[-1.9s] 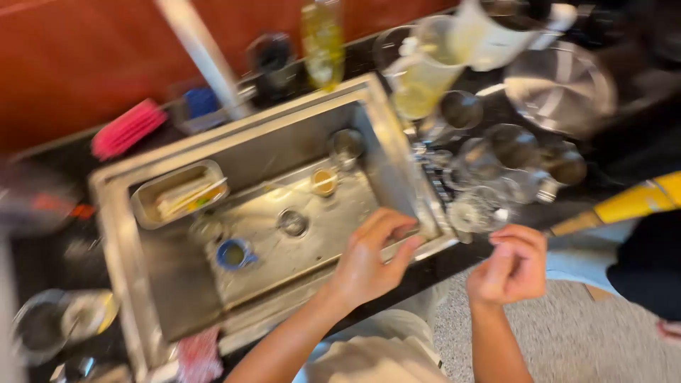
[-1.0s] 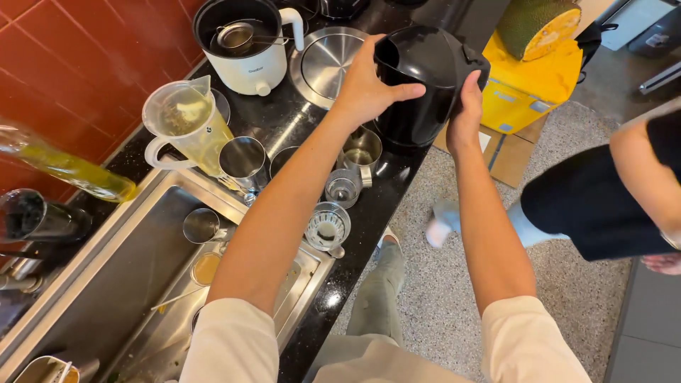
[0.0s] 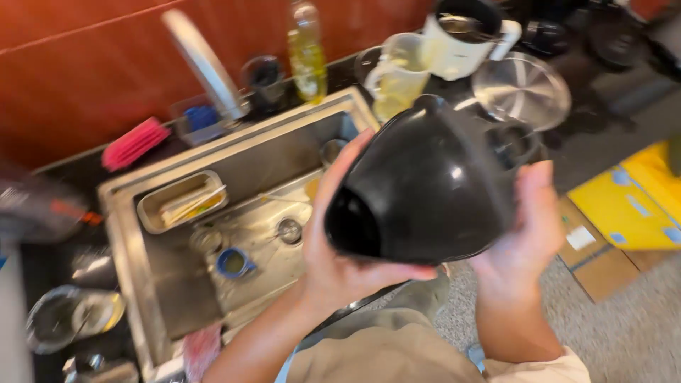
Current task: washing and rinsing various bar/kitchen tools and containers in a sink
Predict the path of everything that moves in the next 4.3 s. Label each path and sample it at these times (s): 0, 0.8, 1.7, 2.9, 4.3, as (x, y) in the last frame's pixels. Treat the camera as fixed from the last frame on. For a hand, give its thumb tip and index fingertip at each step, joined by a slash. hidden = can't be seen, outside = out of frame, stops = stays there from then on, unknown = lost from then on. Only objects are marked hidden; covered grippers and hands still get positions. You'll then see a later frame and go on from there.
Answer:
black electric kettle: (426, 186) (250, 275) (259, 272) (288, 187) (289, 182)
left hand: (433, 283)/(360, 149) (282, 317)/(183, 283) (280, 313)/(192, 268) (285, 197)/(239, 171) (223, 103)/(222, 98)
right hand: (552, 176)/(506, 159) (329, 233)/(305, 234) (311, 217)/(310, 217) (332, 180)/(340, 201) (341, 147)/(331, 185)

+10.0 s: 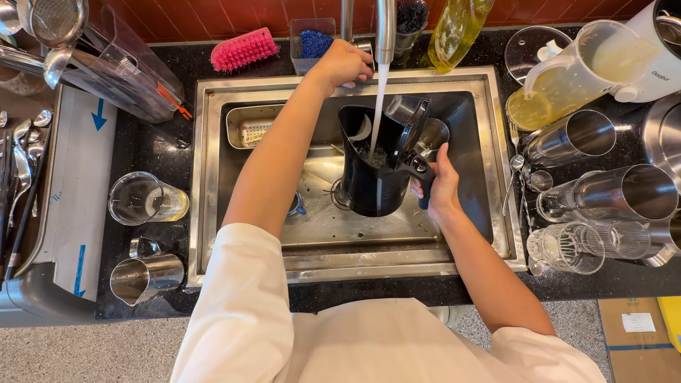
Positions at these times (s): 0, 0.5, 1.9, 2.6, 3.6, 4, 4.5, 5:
black electric kettle: (380, 159) (379, 160) (381, 159) (382, 156) (380, 153) (376, 151) (336, 160) (376, 229)
left hand: (362, 65)/(370, 57) (364, 68)/(370, 57) (365, 67)/(371, 58) (364, 68)/(371, 58) (359, 33)/(372, 26) (327, 103)/(330, 101) (355, 213)/(356, 178) outside/(365, 282)
right hand: (448, 143)/(420, 179) (448, 143)/(420, 179) (449, 143)/(421, 181) (453, 144)/(422, 179) (450, 147)/(420, 183) (446, 152)/(414, 178) (467, 176)/(416, 199) (546, 251)/(458, 239)

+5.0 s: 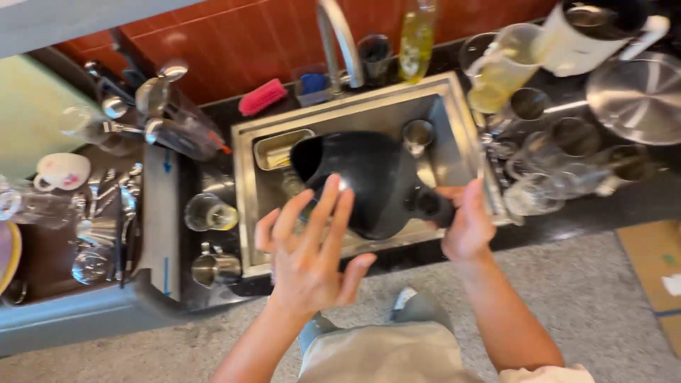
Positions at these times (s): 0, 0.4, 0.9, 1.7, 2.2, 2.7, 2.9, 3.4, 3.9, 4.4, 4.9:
black electric kettle: (362, 183) (456, 249) (576, 282) outside outside outside outside outside outside outside hidden
left hand: (376, 251)/(348, 192) (444, 357)/(436, 296) outside outside outside outside outside outside outside (628, 302)/(628, 295) (467, 295)/(466, 289)
right hand: (485, 185)/(431, 195) (611, 282)/(548, 294) outside outside outside outside outside outside outside (677, 266)/outside (472, 275)/(475, 274)

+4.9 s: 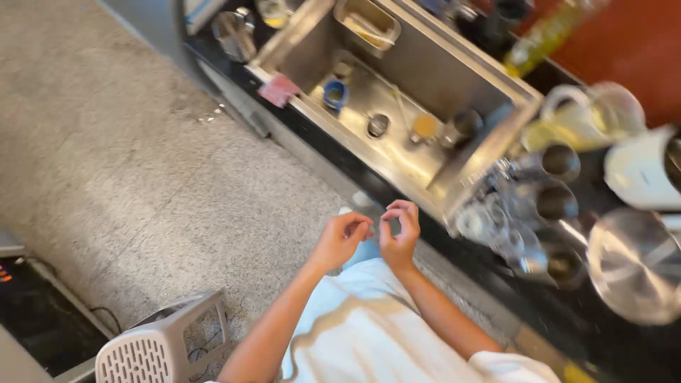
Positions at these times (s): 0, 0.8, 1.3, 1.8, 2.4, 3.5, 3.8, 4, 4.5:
clear drinking glass: (424, 128) (424, 128) (424, 128) (424, 128) (431, 139) (417, 127) (417, 144) (421, 176) (422, 182)
left hand: (366, 230)/(370, 229) (295, 111)/(301, 116) (336, 108)/(342, 114) (414, 164)/(418, 166) (427, 149)/(442, 114) (402, 138)/(416, 111) (404, 135)/(418, 105) (380, 144)/(380, 130) (376, 147)/(377, 147)
right hand: (383, 224)/(386, 224) (320, 109)/(318, 107) (382, 126)/(381, 124) (420, 171)/(421, 168) (435, 147)/(437, 149) (395, 138)/(419, 117) (402, 156)/(424, 135) (412, 174)/(427, 172) (409, 173)/(420, 183)

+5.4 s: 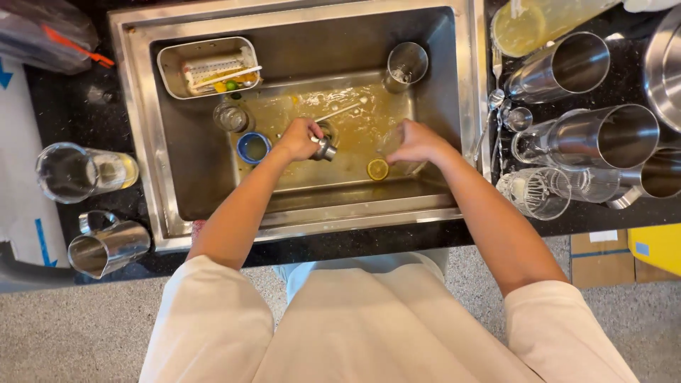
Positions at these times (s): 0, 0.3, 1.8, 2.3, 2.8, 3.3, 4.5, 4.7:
clear drinking glass: (402, 147) (390, 147) (367, 134) (368, 145) (345, 156) stops
steel cocktail shaker lid: (322, 147) (323, 145) (281, 161) (277, 163) (270, 163) (270, 162) (273, 169) (278, 167)
lemon slice: (378, 169) (378, 169) (378, 169) (378, 169) (378, 169) (372, 170) (191, 89) (191, 89)
left hand: (318, 146)/(319, 138) (310, 155)/(308, 122) (287, 181)/(283, 168) (286, 181)/(281, 169) (284, 180)/(279, 168) (282, 183)/(277, 172) (287, 188)/(282, 176) (292, 187)/(288, 174)
right hand: (390, 161)/(401, 132) (389, 166)/(389, 117) (378, 141)/(391, 102) (384, 158)/(395, 112) (366, 174)/(351, 153) (379, 170)/(354, 165) (283, 124)/(286, 121) (344, 154)/(343, 150)

